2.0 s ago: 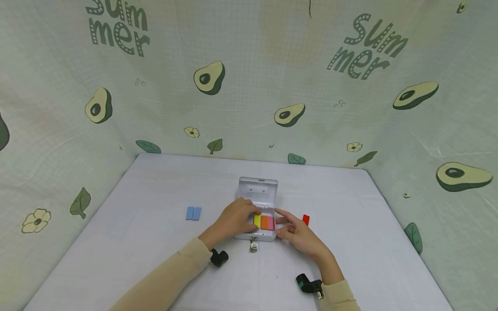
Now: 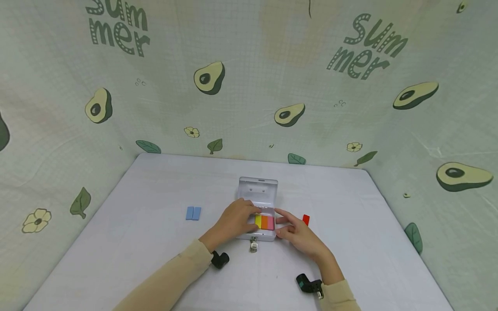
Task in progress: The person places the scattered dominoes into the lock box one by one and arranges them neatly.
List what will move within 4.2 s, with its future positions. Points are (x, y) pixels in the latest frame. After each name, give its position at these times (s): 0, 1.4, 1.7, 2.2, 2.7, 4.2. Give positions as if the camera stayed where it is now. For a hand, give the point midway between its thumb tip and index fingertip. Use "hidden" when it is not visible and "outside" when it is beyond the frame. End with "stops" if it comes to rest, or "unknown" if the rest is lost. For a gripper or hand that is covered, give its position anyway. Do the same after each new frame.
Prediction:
left hand: (261, 224) (232, 209) (224, 207) (211, 210) (201, 213) (198, 215)

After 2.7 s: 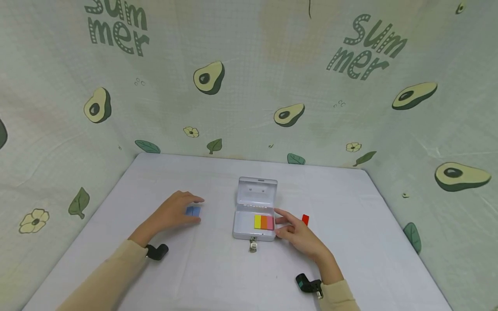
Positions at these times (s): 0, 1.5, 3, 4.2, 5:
light blue domino: (196, 212) (196, 212) (217, 209) (244, 213) (249, 219)
left hand: (201, 213) (197, 216) (218, 212) (247, 218) (253, 223)

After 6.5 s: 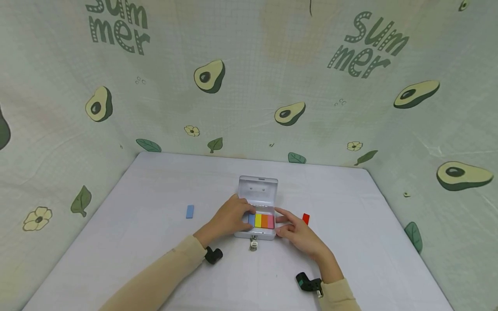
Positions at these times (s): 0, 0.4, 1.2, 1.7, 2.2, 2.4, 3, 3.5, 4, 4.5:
left hand: (255, 224) (255, 223) (255, 223) (255, 224) (255, 222) (254, 220) (239, 212) (215, 209) (192, 212) (187, 214)

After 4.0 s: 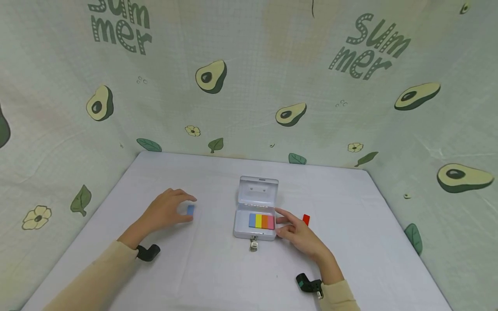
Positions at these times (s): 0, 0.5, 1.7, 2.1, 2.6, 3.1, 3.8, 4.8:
light blue domino: (191, 211) (191, 211) (191, 212) (198, 209) (211, 208) (228, 210) (242, 214) (245, 218)
left hand: (192, 212) (188, 214) (190, 215) (197, 213) (212, 212) (229, 214) (245, 218) (247, 222)

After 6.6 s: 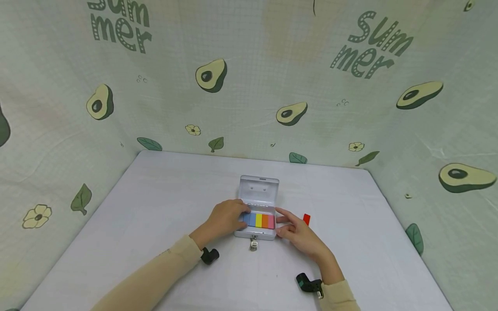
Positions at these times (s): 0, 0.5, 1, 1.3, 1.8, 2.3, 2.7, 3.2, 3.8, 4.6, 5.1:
left hand: (249, 222) (249, 222) (250, 222) (250, 219) (246, 214) (243, 216) (241, 218) stops
right hand: (277, 222) (277, 223) (277, 223) (277, 223) (277, 223) (277, 223) (277, 223) (277, 223) (277, 223) (280, 221) (307, 216)

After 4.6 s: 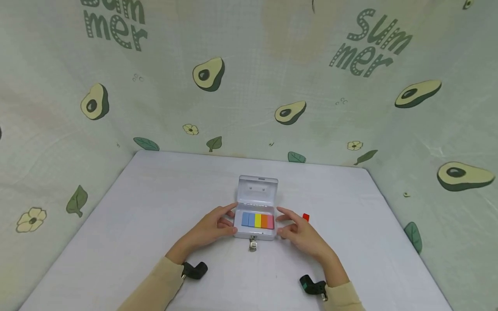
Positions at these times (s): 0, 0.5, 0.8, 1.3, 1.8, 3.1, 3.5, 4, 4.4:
red domino: (306, 218) (306, 218) (306, 218) (306, 218) (306, 218) (302, 218) (295, 216) (283, 213) (270, 213)
right hand: (279, 221) (306, 216) (311, 217) (310, 222) (308, 224) (304, 223) (297, 220) (283, 217) (270, 216)

